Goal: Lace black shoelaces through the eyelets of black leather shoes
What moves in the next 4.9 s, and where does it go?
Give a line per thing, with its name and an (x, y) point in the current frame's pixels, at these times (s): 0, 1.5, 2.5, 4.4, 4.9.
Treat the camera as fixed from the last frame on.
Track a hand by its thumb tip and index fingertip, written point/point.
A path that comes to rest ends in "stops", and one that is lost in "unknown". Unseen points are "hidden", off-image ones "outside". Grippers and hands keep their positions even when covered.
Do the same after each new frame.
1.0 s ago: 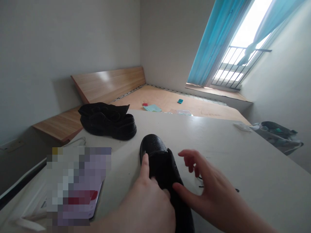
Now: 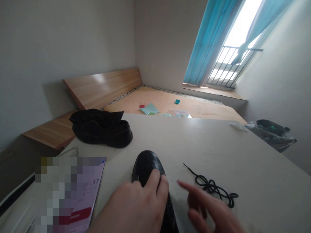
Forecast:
black leather shoe: (155, 195) (148, 195) (159, 200) (149, 203) (149, 203)
black shoelace: (212, 187) (182, 167) (175, 168) (153, 164) (145, 164)
left hand: (154, 205)/(164, 179) (141, 150)/(148, 161) (158, 185)/(159, 187) (141, 140)/(141, 147) (134, 162)/(128, 173)
right hand: (190, 195)/(184, 175) (207, 132)/(205, 136) (172, 177)/(177, 185) (140, 159)/(144, 172) (142, 162)/(143, 170)

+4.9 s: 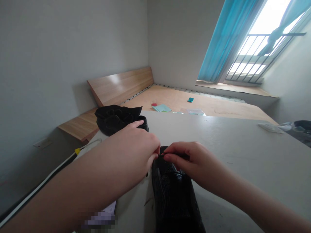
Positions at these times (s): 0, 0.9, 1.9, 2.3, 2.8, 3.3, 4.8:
black shoelace: (168, 157) (176, 172) (176, 173) (180, 161) (178, 161) (182, 162) (178, 153)
left hand: (156, 154)/(150, 165) (142, 172)/(134, 182) (146, 174)/(141, 185) (143, 143)/(145, 148) (154, 140)/(159, 145) (158, 146)/(154, 153) (160, 129)/(171, 120)
right hand: (164, 155)/(165, 163) (161, 181)/(161, 176) (167, 178)/(159, 180) (169, 152)/(174, 161) (167, 155)/(168, 159) (169, 153)/(172, 158) (172, 147)/(171, 150)

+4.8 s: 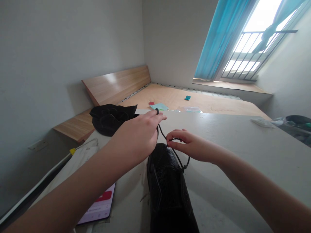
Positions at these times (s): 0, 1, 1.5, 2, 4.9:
black shoelace: (173, 149) (188, 156) (186, 160) (182, 162) (220, 160)
left hand: (154, 126)/(166, 117) (173, 140)/(175, 141) (169, 136)/(174, 138) (171, 138)/(167, 144) unknown
right hand: (167, 144)/(167, 146) (167, 136)/(175, 150) (171, 138)/(174, 150) (169, 141)/(169, 152) unknown

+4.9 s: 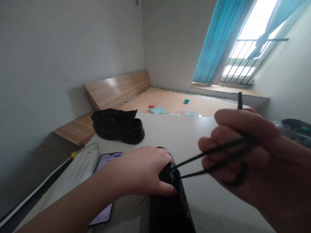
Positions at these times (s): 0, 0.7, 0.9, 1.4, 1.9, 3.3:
black shoelace: (207, 162) (191, 128) (189, 129) (171, 168) (166, 169) (165, 169)
right hand: (242, 106)/(252, 143) (212, 103)/(214, 115) (210, 104)/(211, 112) (234, 116)/(229, 121) (188, 173)/(195, 185) (183, 181)/(186, 187)

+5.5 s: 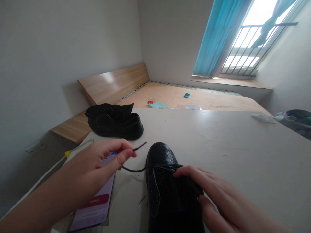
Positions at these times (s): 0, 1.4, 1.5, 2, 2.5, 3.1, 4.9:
black leather shoe: (171, 191) (177, 197) (177, 197) (172, 196) (173, 198) (178, 198) (176, 199)
black shoelace: (148, 168) (172, 165) (172, 164) (168, 157) (178, 156) (207, 152) hidden
left hand: (133, 152)/(131, 157) (151, 187)/(163, 190) (152, 188)/(160, 198) (147, 190)/(152, 202) (146, 193)/(149, 205) (156, 174)/(163, 170) (182, 217)/(176, 174)
right hand: (197, 198)/(173, 179) (190, 169)/(183, 181) (190, 159)/(181, 168) (165, 205)/(167, 203) (160, 196)/(165, 199) (239, 106)/(240, 126) unknown

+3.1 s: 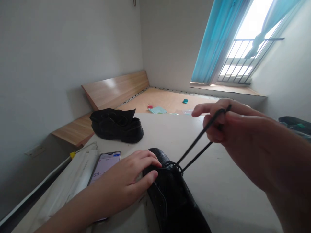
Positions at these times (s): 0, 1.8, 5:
left hand: (155, 171)/(161, 168) (176, 204)/(172, 171) (157, 167)/(156, 171)

